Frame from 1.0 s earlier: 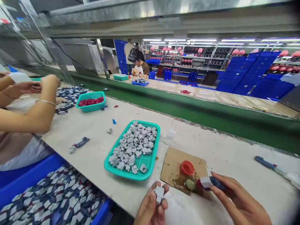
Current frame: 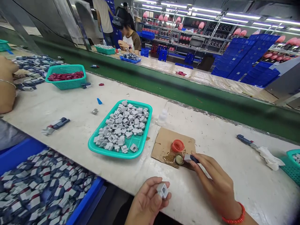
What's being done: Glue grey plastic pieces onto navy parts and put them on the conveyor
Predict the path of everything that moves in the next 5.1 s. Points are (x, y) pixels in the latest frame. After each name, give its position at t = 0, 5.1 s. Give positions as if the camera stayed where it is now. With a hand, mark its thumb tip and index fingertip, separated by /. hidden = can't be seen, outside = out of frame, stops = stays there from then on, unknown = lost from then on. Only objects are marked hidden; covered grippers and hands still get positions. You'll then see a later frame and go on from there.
small translucent glue bottle: (163, 117) (206, 152)
left hand: (163, 194)/(161, 182) (92, 153)/(92, 144)
right hand: (195, 163)/(192, 155) (206, 157)/(205, 147)

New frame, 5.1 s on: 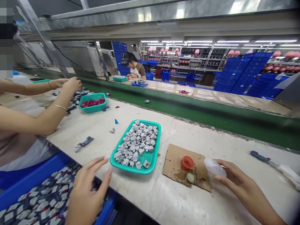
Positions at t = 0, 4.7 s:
small translucent glue bottle: (215, 168) (175, 130)
navy part with red tip: (147, 101) (177, 173)
left hand: (115, 167)/(116, 159) outside/(164, 219)
right hand: (217, 174)/(214, 164) (202, 182)/(195, 172)

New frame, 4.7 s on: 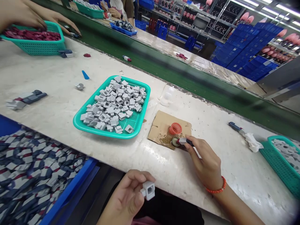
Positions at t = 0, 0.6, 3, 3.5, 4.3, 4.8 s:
navy part with red tip: (185, 142) (176, 171) hidden hidden hidden hidden
grey plastic socket piece: (148, 190) (155, 179) hidden hidden hidden hidden
navy part with red tip: (127, 59) (127, 59) (166, 75) (227, 91) (188, 139) (190, 139)
grey plastic socket piece: hidden hidden hidden (132, 136) (165, 176) (165, 176)
left hand: (146, 192)/(145, 182) (161, 183)/(155, 171) (120, 114)/(134, 113) (130, 130)/(131, 123) (169, 185)/(167, 170) (168, 183)/(166, 168)
right hand: (188, 146)/(185, 138) (183, 172)/(181, 162) (162, 70)/(162, 70) (213, 104)/(209, 101) (190, 145)/(188, 134) (192, 145)/(191, 134)

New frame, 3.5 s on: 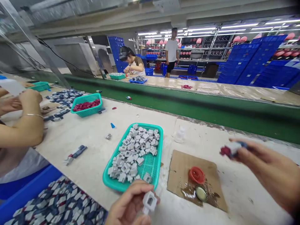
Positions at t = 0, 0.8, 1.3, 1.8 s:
navy part with red tip: (233, 149) (209, 205) (210, 207) outside
grey plastic socket piece: (150, 202) outside outside outside
left hand: (148, 197)/(147, 181) outside outside outside
right hand: (230, 146)/(224, 140) (218, 203)/(210, 189) (221, 203)/(214, 190) outside/(214, 221)

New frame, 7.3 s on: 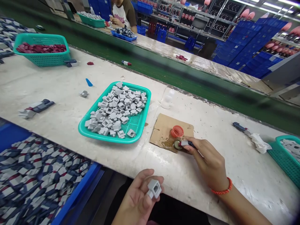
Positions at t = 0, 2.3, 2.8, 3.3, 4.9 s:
navy part with red tip: (127, 63) (127, 63) (161, 74) (175, 77) (190, 146)
right hand: (189, 147)/(184, 139) (205, 110)/(202, 98) (161, 74)/(161, 71) (171, 72)/(171, 74) (193, 148)/(192, 138)

